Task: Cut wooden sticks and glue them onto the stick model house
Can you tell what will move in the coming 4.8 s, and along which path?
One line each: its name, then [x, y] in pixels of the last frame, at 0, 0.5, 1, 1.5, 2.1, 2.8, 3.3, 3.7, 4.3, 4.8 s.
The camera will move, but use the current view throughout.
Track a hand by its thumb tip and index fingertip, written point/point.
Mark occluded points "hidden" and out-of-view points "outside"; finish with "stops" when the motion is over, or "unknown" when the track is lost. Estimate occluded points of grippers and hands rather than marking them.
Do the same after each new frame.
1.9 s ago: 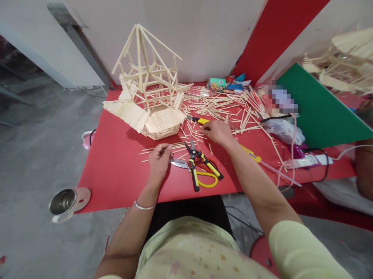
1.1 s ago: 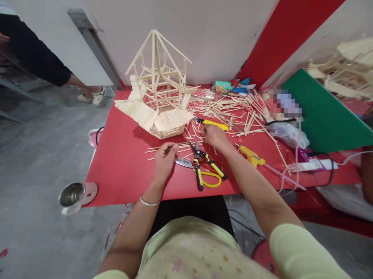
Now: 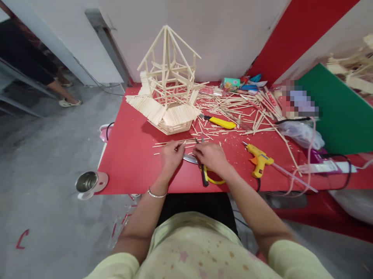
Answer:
black and yellow snips: [203, 167] [203, 167] [203, 167] [204, 159] [228, 154] [205, 158] [202, 159] [203, 161] [203, 160] [204, 155]
short wooden stick: [190, 146] [190, 147] [191, 147] [192, 148] [192, 146] [192, 150] [192, 151] [193, 154] [193, 153] [194, 150]
left hand: [186, 145]/[188, 147] [186, 145]/[186, 142] [193, 147]/[194, 145] [194, 149]/[191, 145] [193, 147]/[191, 146] [195, 150]/[193, 149] [196, 153]/[196, 152] [197, 156]/[197, 156] [198, 154]/[194, 155] [193, 152]/[192, 150]
right hand: [196, 150]/[195, 151] [196, 149]/[194, 150] [196, 149]/[191, 145] [201, 177]/[215, 153] [233, 165]/[223, 158] [205, 173]/[213, 151] [205, 173]/[211, 153] [207, 174]/[210, 156] [206, 172]/[208, 159] [204, 166]/[213, 150]

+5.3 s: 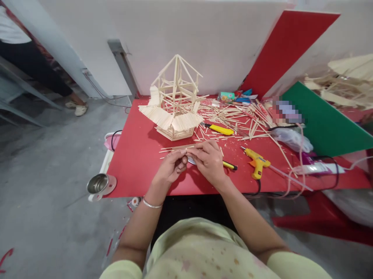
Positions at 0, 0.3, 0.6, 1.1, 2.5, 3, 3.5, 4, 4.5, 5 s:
black and yellow snips: [227, 165] [227, 165] [227, 165] [227, 165] [227, 165] [210, 164] [207, 163] [238, 154] [208, 158] [205, 160]
short wooden stick: [186, 151] [179, 144] [173, 134] [172, 127] [186, 147] [188, 148] [193, 149] [198, 146] [205, 149] [201, 151]
left hand: [187, 151]/[186, 156] [179, 143]/[177, 148] [170, 135]/[173, 137] [169, 135]/[172, 131] [186, 150]/[186, 153] [188, 149]/[187, 149] [197, 151]/[194, 148] [202, 147]/[199, 145] [208, 150]/[209, 147] [203, 152]/[206, 151]
right hand: [192, 153]/[186, 150] [185, 149]/[179, 144] [179, 140]/[175, 135] [175, 132]/[174, 129] [213, 152]/[212, 149] [225, 165]/[224, 159] [210, 175]/[219, 157] [247, 161]/[222, 160] [213, 173]/[219, 152] [210, 172]/[218, 151]

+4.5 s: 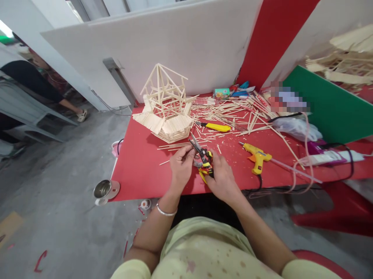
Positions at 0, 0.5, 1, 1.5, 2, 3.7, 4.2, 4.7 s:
black and yellow snips: [204, 157] [201, 159] [200, 161] [205, 165] [202, 165] [193, 168] [193, 166] [196, 164]
short wooden stick: [193, 149] [190, 151] [190, 153] [197, 154] [192, 155] [186, 158] [186, 155] [188, 153]
left hand: [195, 150]/[197, 147] [191, 152]/[195, 151] [191, 155]/[196, 155] [196, 157]/[200, 155] [192, 157]/[196, 157] [186, 160]/[191, 160] [184, 156]/[190, 154] [186, 154]/[192, 152]
right hand: [207, 172]/[211, 151] [203, 171]/[210, 150] [203, 177]/[208, 156] [205, 182]/[206, 162] [205, 182]/[206, 160] [195, 187]/[194, 167] [191, 183]/[191, 169] unknown

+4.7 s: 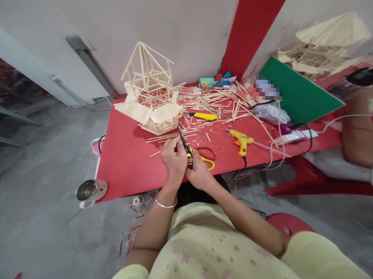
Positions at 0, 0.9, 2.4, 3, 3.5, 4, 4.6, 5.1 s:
black and yellow snips: [188, 152] [192, 149] [202, 138] stops
scissors with yellow and red handles: [203, 157] [203, 157] [192, 156] [196, 159] [196, 154] stops
left hand: [179, 142]/[184, 139] [173, 138]/[174, 140] [176, 144]/[173, 143] [176, 144]/[172, 141] [181, 143]/[176, 139] [184, 143]/[178, 142] stops

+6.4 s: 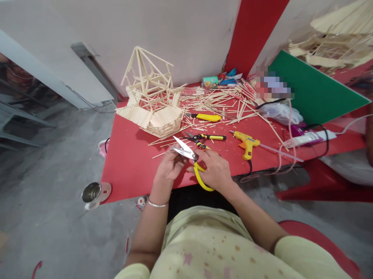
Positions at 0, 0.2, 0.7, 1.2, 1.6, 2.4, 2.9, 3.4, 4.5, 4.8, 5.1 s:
scissors with yellow and red handles: [196, 160] [195, 160] [195, 161] [194, 159] [186, 161] [186, 161] [186, 161] [186, 161] [186, 161] [186, 161] [189, 156]
short wooden stick: [178, 152] [179, 152] [179, 153] [174, 148] [175, 146] [150, 128] [148, 125] [148, 125] [165, 142] [178, 141] [180, 144]
left hand: [182, 148]/[179, 150] [182, 148]/[180, 150] [181, 149]/[179, 150] [172, 143]/[174, 149] [174, 144]/[174, 149] [148, 132]/[151, 132] [147, 128]/[150, 129] [147, 128]/[150, 129] [165, 140]/[166, 143] [179, 141]/[178, 142] [182, 145]/[181, 143]
right hand: [191, 165]/[194, 152] [191, 165]/[194, 152] [190, 165]/[194, 153] [194, 166]/[200, 153] [182, 150]/[179, 146] [157, 135]/[153, 131] [153, 130]/[153, 128] [154, 130]/[154, 128] [170, 147]/[166, 144] [209, 147]/[210, 133] [193, 161]/[192, 155]

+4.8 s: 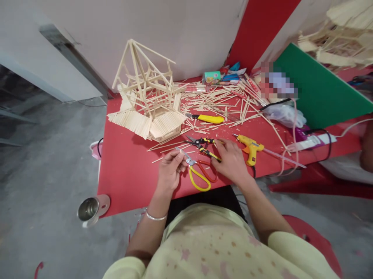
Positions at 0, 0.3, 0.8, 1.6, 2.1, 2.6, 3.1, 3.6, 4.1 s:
scissors with yellow and red handles: [194, 167] [194, 169] [193, 169] [201, 163] [197, 163] [196, 164] [197, 168] stops
left hand: [184, 154]/[182, 154] [188, 159]/[186, 154] [187, 161]/[183, 157] [192, 155]/[192, 156] [190, 157]/[193, 159] stops
right hand: [214, 155]/[214, 140] [198, 172]/[197, 165] [205, 180]/[200, 163] [196, 168]/[200, 153] [200, 171]/[196, 156] [199, 171]/[196, 158] [199, 174]/[196, 164] [199, 172]/[197, 163] [200, 173]/[197, 166]

